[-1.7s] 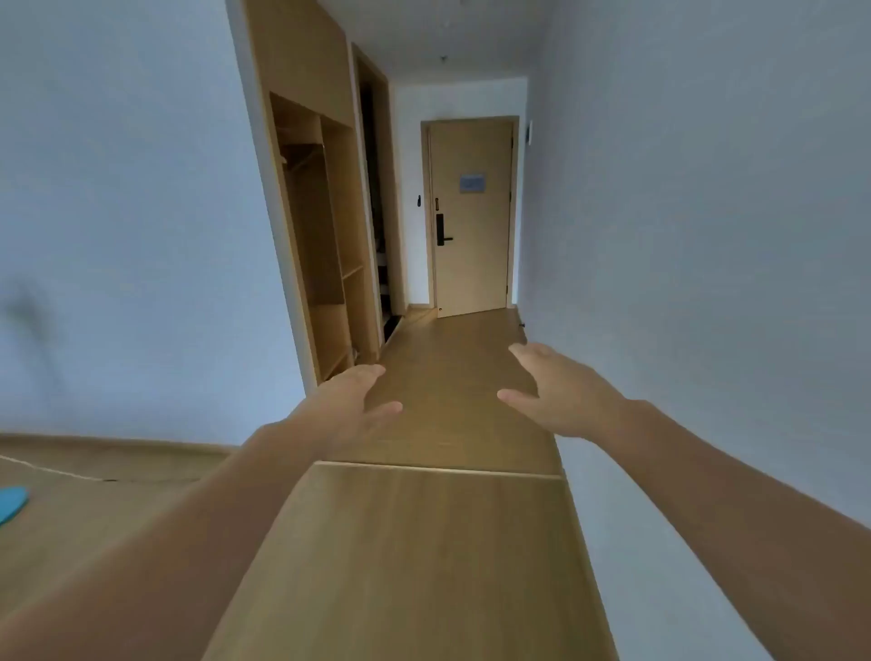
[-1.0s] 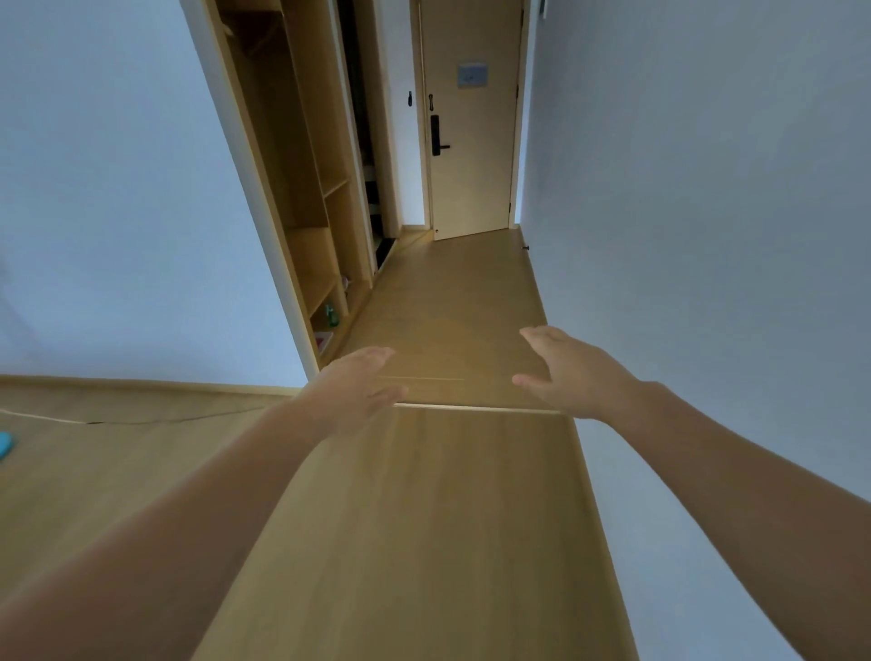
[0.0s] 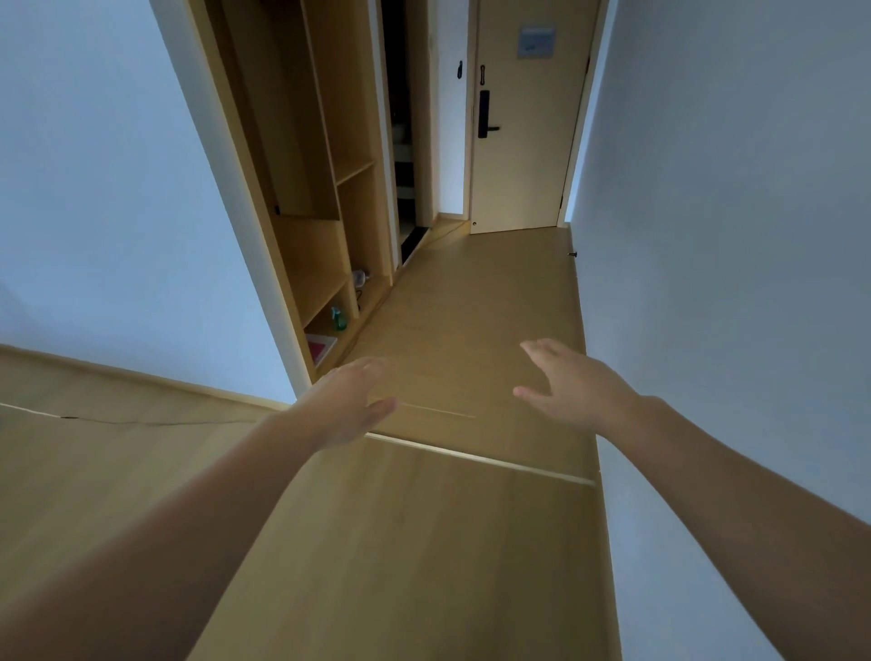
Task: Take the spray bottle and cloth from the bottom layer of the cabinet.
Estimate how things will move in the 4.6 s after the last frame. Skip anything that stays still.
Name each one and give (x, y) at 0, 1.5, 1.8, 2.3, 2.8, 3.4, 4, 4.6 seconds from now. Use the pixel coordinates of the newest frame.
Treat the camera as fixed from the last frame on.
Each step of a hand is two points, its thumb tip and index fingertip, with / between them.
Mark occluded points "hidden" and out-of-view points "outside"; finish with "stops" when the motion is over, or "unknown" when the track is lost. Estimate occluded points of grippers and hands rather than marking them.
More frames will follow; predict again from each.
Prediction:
left hand: (399, 400)/(393, 357) (428, 240)/(418, 229) (414, 214)/(405, 206) (400, 199)/(395, 192) (397, 186)/(383, 179) (348, 183)/(335, 177) (315, 187)/(300, 183) (301, 192)/(286, 189)
right hand: (514, 385)/(522, 335) (476, 230)/(471, 214) (456, 209)/(452, 195) (436, 191)/(431, 180) (421, 171)/(411, 163) (369, 174)/(358, 166) (328, 175)/(317, 168) (310, 184)/(299, 180)

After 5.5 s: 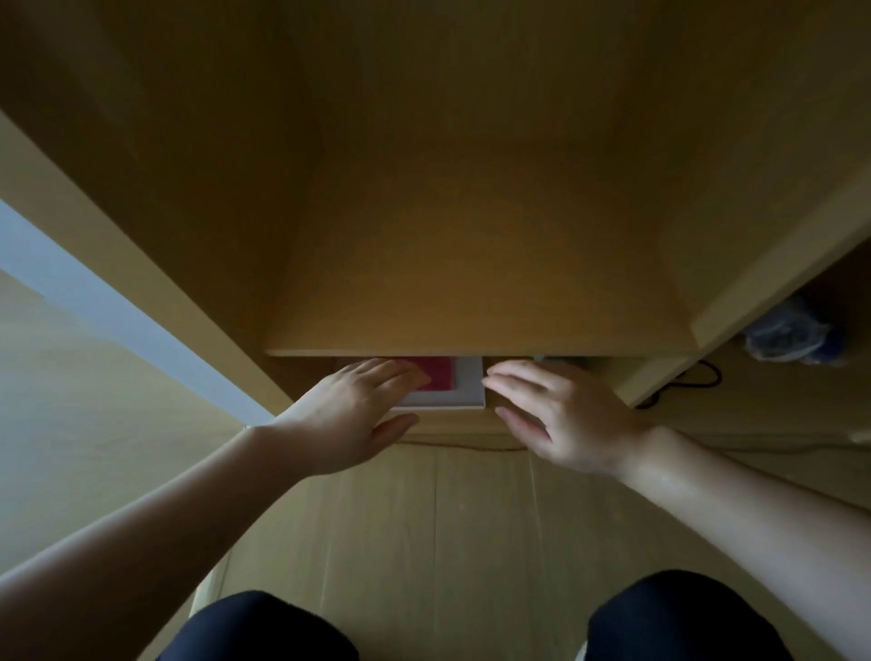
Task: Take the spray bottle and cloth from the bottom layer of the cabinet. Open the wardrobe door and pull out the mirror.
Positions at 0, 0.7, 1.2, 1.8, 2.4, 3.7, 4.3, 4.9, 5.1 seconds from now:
green spray bottle: (543, 387) (543, 387) (545, 382) (493, 416) (440, 439) (392, 449) (429, 462) (454, 413) (453, 360)
pink cloth: (425, 373) (425, 373) (425, 373) (425, 373) (425, 373) (425, 373) (429, 428) (440, 352) (421, 290)
left hand: (415, 416)/(425, 374) (439, 420)/(446, 387) (436, 429)/(448, 398) (446, 428)/(453, 393) (418, 434)/(419, 417) (380, 436)/(382, 425) (413, 447)/(415, 436) (427, 394)/(433, 381) (417, 318)/(424, 301)
right hand: (499, 409)/(486, 382) (543, 393)/(533, 359) (561, 369)/(554, 342) (506, 410)/(487, 389) (441, 430)/(426, 413) (433, 400)/(442, 379) (440, 398)/(425, 396) (496, 298)/(456, 270) (508, 217)/(459, 179)

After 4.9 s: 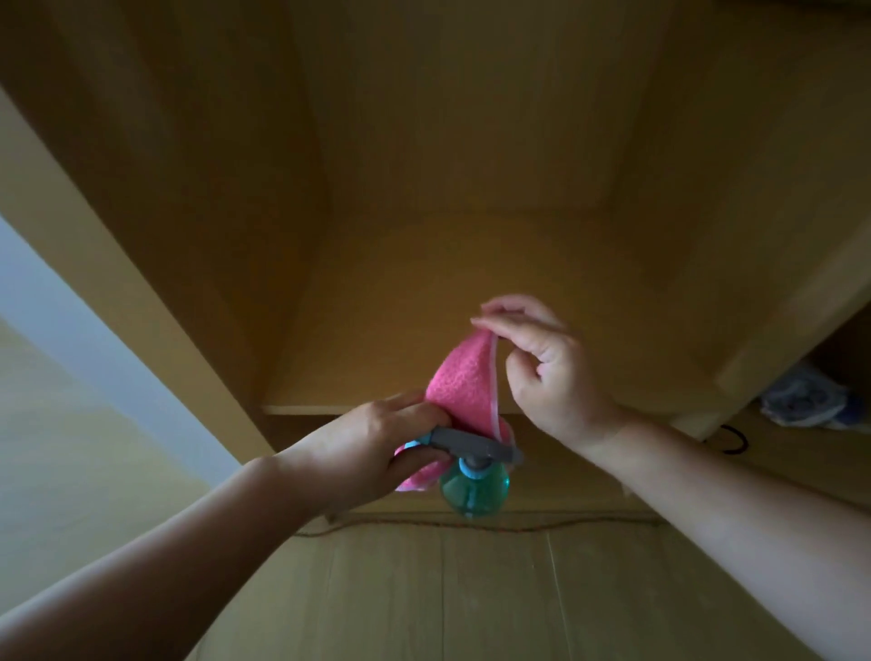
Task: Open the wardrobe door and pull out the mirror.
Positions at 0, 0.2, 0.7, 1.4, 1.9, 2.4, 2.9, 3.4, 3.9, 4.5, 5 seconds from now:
green spray bottle: (474, 477) (483, 389) hidden hidden hidden hidden hidden hidden hidden hidden hidden
pink cloth: (460, 402) (448, 327) hidden hidden hidden hidden hidden hidden hidden hidden hidden
left hand: (447, 449)/(454, 435) (445, 351)/(451, 336) unknown
right hand: (519, 343)/(476, 313) (537, 249)/(485, 213) unknown

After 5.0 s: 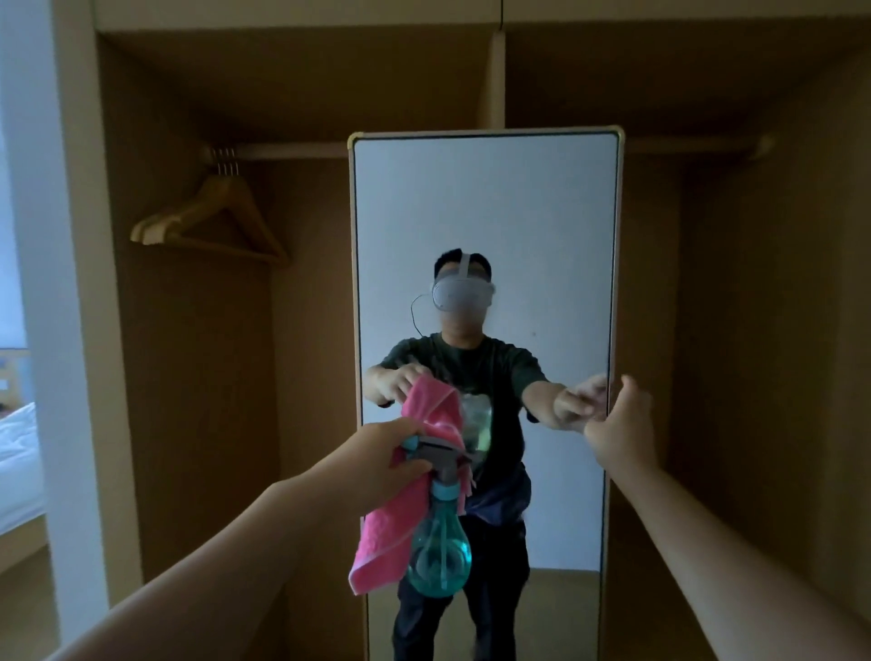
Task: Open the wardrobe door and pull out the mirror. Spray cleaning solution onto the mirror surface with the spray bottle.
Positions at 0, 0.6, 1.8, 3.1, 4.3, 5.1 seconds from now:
green spray bottle: (440, 532) (445, 564) (447, 539) (610, 336) (462, 347) (458, 460)
pink cloth: (393, 525) (393, 553) (397, 536) (382, 385) (304, 406) (302, 474)
tall framed mirror: (486, 402) (471, 418) stops
left hand: (427, 459)/(440, 447) (425, 486)/(431, 474) (424, 453)/(425, 460) (379, 348)/(394, 351) (292, 359)/(317, 357) (287, 425)/(308, 424)
right hand: (599, 417)/(612, 386) (432, 494)/(426, 477) (415, 450)/(403, 425) (604, 262)/(597, 256) (438, 286)/(436, 286) (445, 390)/(426, 380)

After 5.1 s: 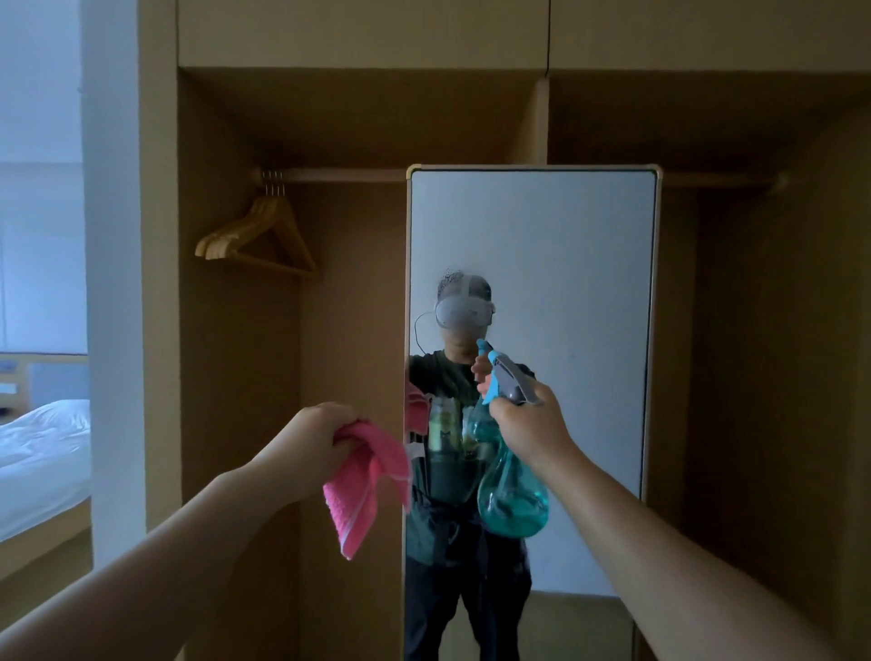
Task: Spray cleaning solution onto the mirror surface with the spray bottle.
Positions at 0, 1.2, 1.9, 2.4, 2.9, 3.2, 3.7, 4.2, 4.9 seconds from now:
green spray bottle: (513, 470) (613, 531) (665, 532) (668, 583) (672, 627) (670, 634) (609, 617) (554, 606) outside
pink cloth: (365, 480) (425, 505) (456, 503) (457, 536) (455, 570) (441, 573) (394, 571) (366, 572) (335, 620)
left hand: (352, 433)/(370, 433) (417, 462)/(440, 467) (450, 461)/(472, 465) (453, 494)/(470, 500) (451, 526)/(468, 530) (434, 528)/(452, 533) (387, 524)/(405, 525) (357, 527)/(376, 529) (325, 572)/(349, 568)
right hand: (499, 404)/(482, 394) (580, 442)/(585, 451) (647, 458)/(637, 448) (643, 504)/(636, 481) (642, 538)/(635, 517) (642, 539)/(639, 525) (582, 542)/(585, 545) (529, 537)/(528, 533) (489, 586)/(472, 564)

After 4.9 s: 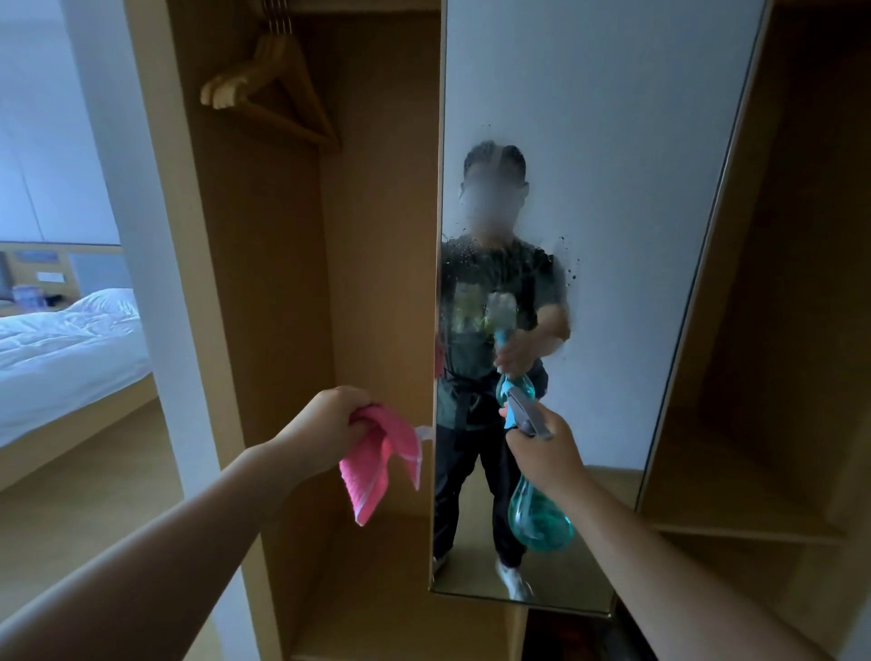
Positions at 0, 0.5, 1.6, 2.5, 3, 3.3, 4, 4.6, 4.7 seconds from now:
green spray bottle: (539, 492) (526, 537) (600, 567) (678, 607) (678, 659) outside (622, 655) (569, 644) (553, 643)
pink cloth: (377, 454) (376, 499) (412, 496) (469, 515) (466, 556) (462, 563) (423, 562) (390, 563) (387, 569)
left hand: (366, 417)/(387, 415) (366, 456)/(398, 448) (418, 480)/(432, 467) (467, 498)/(489, 494) (457, 539)/(479, 540) (459, 546)/(478, 537) (419, 541)/(440, 534) (393, 543)/(411, 533) (389, 546)/(405, 537)
right hand: (517, 435)/(502, 416) (502, 476)/(493, 466) (571, 501)/(569, 500) (655, 534)/(644, 509) (649, 587)/(639, 555) (650, 594)/(638, 565) (589, 583)/(577, 547) (536, 576)/(531, 553) (522, 574)/(520, 550)

